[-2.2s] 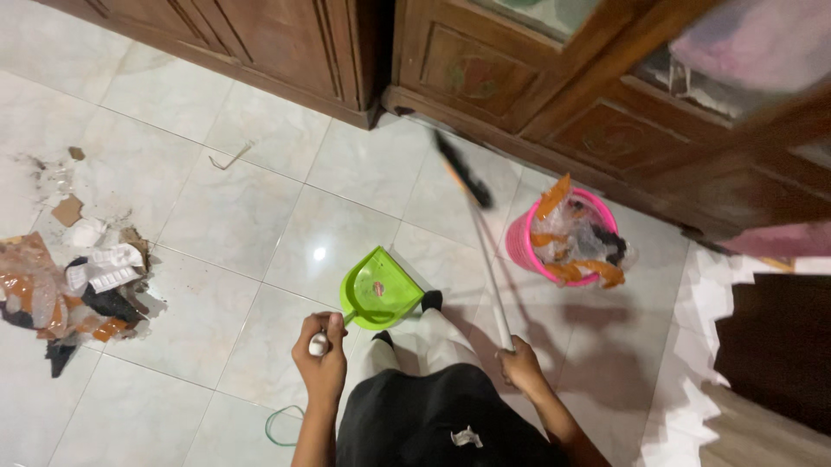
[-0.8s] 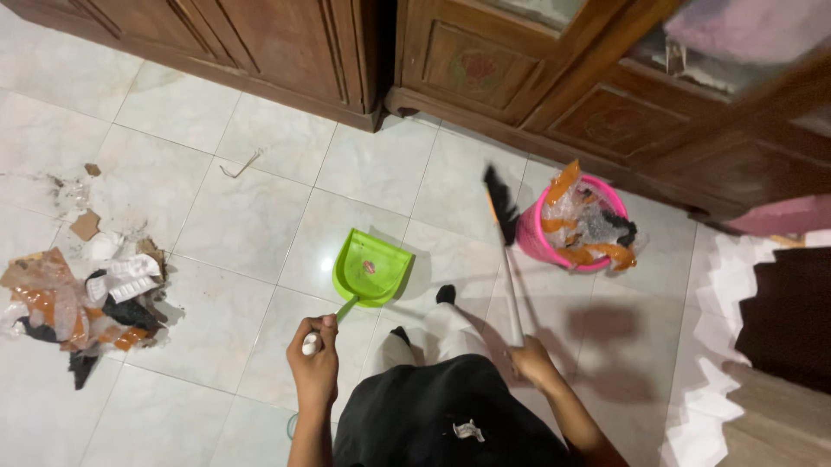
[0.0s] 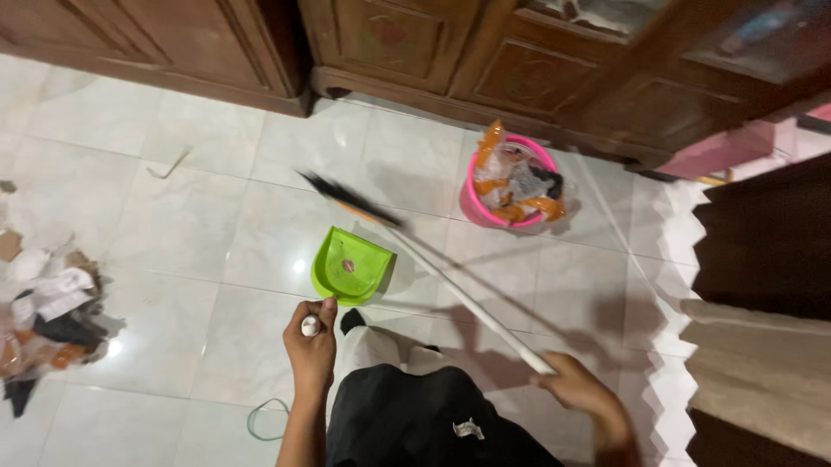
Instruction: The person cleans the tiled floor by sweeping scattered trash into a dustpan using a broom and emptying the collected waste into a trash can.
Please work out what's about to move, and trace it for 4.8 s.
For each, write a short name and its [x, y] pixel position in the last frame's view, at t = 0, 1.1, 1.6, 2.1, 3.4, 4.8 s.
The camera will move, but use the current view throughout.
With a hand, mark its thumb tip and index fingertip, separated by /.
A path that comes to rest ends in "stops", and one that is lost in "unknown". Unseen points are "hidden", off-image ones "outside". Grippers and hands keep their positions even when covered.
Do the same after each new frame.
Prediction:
broom with black bristles and white handle: [405, 246] [521, 264] [542, 300] [616, 327] [506, 270] [318, 212]
green long-handled dustpan: [351, 269] [467, 330] [442, 317] [473, 289] [436, 290] [253, 314]
pink trash basket filled with waste: [510, 182] [468, 143] [443, 134] stops
left hand: [331, 300]/[332, 317] [431, 349]/[427, 369] [428, 346]/[423, 363] [446, 355]/[440, 365] [427, 364]/[419, 374] [274, 405]/[274, 414]
right hand: [537, 378]/[532, 370] [569, 402]/[567, 379] [630, 450]/[628, 430] [586, 358]/[592, 368] [617, 430]/[619, 401] [439, 357]/[439, 350]

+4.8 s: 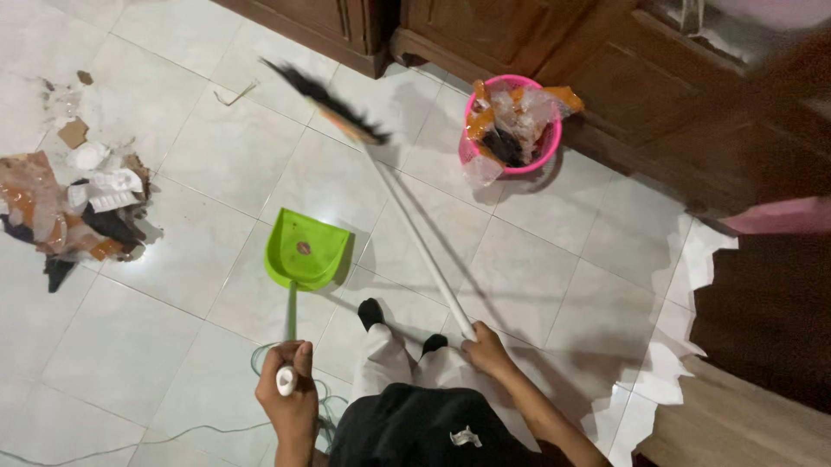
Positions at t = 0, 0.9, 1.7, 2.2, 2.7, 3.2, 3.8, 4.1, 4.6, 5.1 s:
broom with black bristles and white handle: [379, 171] [313, 184] [668, 386] [686, 304] [588, 236] [493, 255] [503, 273] [556, 339] [442, 309] [299, 164]
green long-handled dustpan: [305, 250] [315, 211] [542, 258] [590, 255] [509, 245] [431, 252] [401, 257] [374, 253] [244, 274] [165, 277]
left hand: [306, 343]/[303, 351] [318, 282]/[305, 291] [531, 310]/[510, 310] [567, 322]/[549, 326] [496, 308]/[483, 315] [401, 306]/[391, 316] [370, 306]/[361, 316] [332, 307]/[321, 318] [216, 341]/[216, 353] [175, 347]/[178, 361]
right hand: [461, 344]/[462, 337] [430, 327]/[429, 317] [616, 414]/[619, 425] [627, 353]/[633, 358] [572, 350]/[569, 347] [487, 344]/[487, 349] [587, 389]/[559, 388] [582, 384]/[574, 384] [405, 306]/[409, 308] [408, 285]/[406, 285]

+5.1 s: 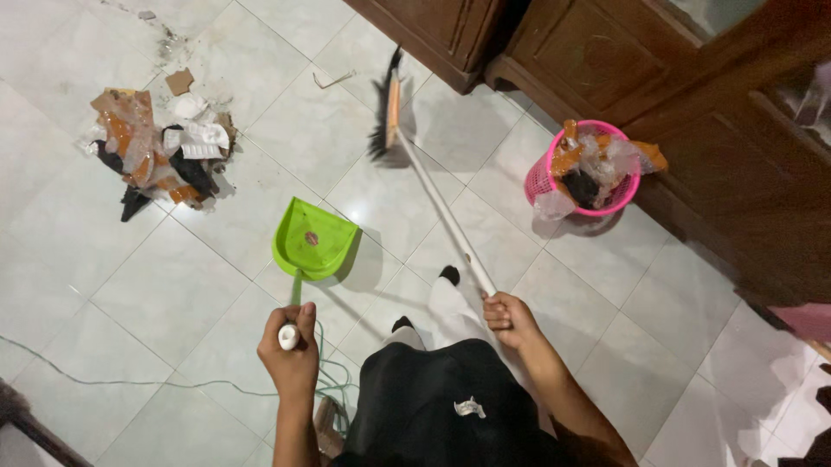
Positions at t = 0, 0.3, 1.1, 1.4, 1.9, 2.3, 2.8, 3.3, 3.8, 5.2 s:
broom with black bristles and white handle: [415, 165] [500, 165] [360, 88] [348, 11] [392, 78] outside outside [254, 2] outside outside
green long-handled dustpan: [313, 241] [345, 196] [301, 139] [253, 102] [225, 88] [207, 69] outside outside outside outside
pile of plastic, paper and cardboard scraps: [158, 148] [158, 148] [158, 148] [158, 148] [158, 148] outside outside outside [145, 133] [145, 133]
left hand: [309, 306]/[306, 319] [323, 262]/[325, 277] [334, 182]/[336, 199] [288, 134]/[291, 156] [237, 112]/[245, 135] [247, 67]/[249, 91] outside/[268, 13] outside outside outside
right hand: [489, 300]/[487, 299] [492, 261]/[503, 264] [458, 138]/[459, 138] [453, 128]/[452, 125] [375, 101]/[378, 101] [388, 4]/[381, 4] outside outside outside outside

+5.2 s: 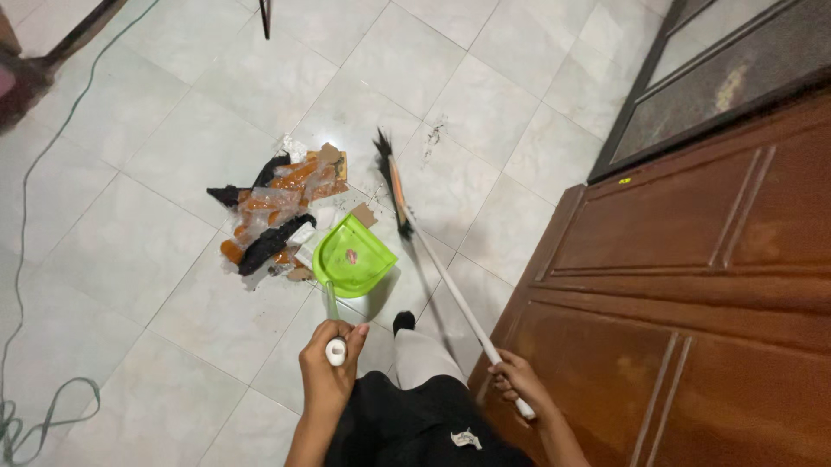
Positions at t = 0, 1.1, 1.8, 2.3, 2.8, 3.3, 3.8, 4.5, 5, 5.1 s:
broom with black bristles and white handle: [422, 241] [453, 176] [492, 195] [384, 263] [481, 324] [369, 336] [437, 356] [353, 399] [395, 417] [396, 412]
green long-handled dustpan: [352, 258] [349, 217] [331, 274] [278, 389] [234, 463] outside outside outside outside outside
pile of plastic, paper and cardboard scraps: [283, 211] [283, 211] [283, 211] [248, 296] [235, 344] [226, 357] [291, 214] stops
left hand: [362, 325]/[348, 339] [380, 314]/[370, 327] [343, 377]/[337, 393] outside outside outside outside outside outside outside
right hand: [493, 367]/[488, 350] [488, 262]/[491, 244] [514, 303]/[515, 297] [479, 360]/[479, 353] [474, 371]/[479, 374] [458, 389]/[462, 392] [448, 411]/[456, 414] [449, 455]/[451, 461] [402, 410]/[409, 418] [407, 407]/[412, 414]

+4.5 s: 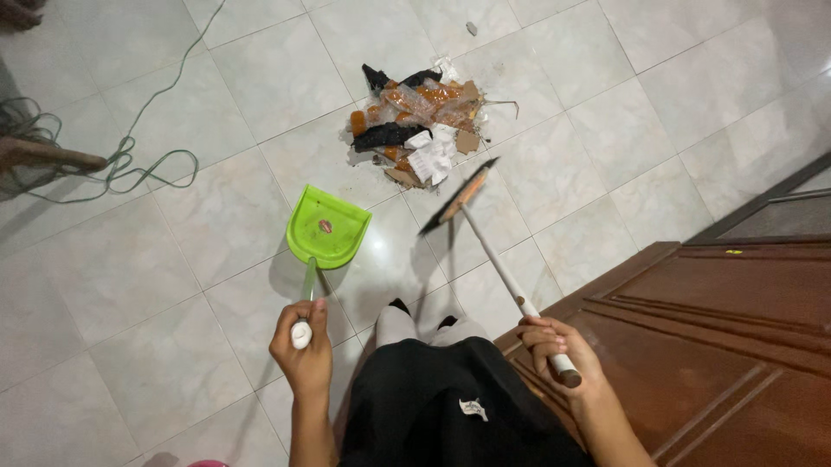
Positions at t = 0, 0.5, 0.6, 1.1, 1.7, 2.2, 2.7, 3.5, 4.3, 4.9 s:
broom with black bristles and white handle: [478, 233] [471, 291] [471, 290] [468, 285] [567, 223] [666, 244] [600, 184] [594, 211] [622, 220] [590, 223]
green long-handled dustpan: [326, 228] [308, 248] [309, 253] [322, 274] [437, 207] [545, 178] [587, 143] [548, 124] [514, 165] [529, 160]
left hand: [320, 303]/[318, 315] [292, 317]/[295, 329] [290, 321]/[293, 331] [319, 321]/[318, 337] [409, 272]/[401, 285] [509, 231]/[502, 242] [549, 196]/[544, 208] [500, 196]/[500, 208] [470, 231]/[470, 245] [486, 218]/[485, 233]
right hand: [538, 317]/[539, 321] [478, 290]/[483, 298] [482, 291]/[485, 297] [492, 303]/[498, 308] [612, 305]/[604, 301] [637, 276]/[632, 278] [620, 262]/[618, 261] [608, 256]/[612, 262] [602, 255]/[610, 262] [611, 240]/[619, 246]

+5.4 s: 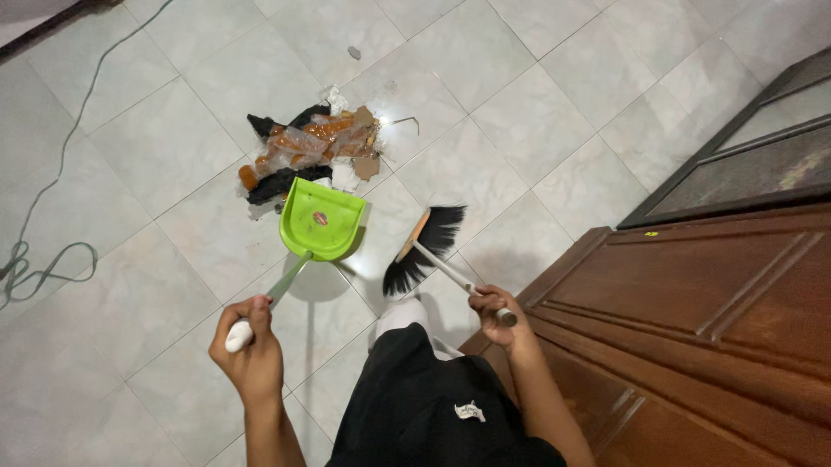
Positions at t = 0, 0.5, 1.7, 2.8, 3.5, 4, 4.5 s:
broom with black bristles and white handle: [434, 259] [519, 159] [520, 77] outside [420, 14] outside [466, 61]
green long-handled dustpan: [321, 221] [361, 177] [404, 17] outside outside [338, 7] [321, 66]
left hand: [260, 299]/[266, 310] [313, 259]/[315, 269] [365, 82]/[364, 97] [384, 66]/[388, 81] [382, 57]/[382, 70] [362, 111]/[366, 125] [361, 163]/[361, 172]
right hand: [479, 289]/[482, 294] [537, 280]/[531, 277] [534, 209]/[535, 207] outside [513, 66]/[506, 63] [549, 72]/[552, 68] [502, 139]/[508, 140]

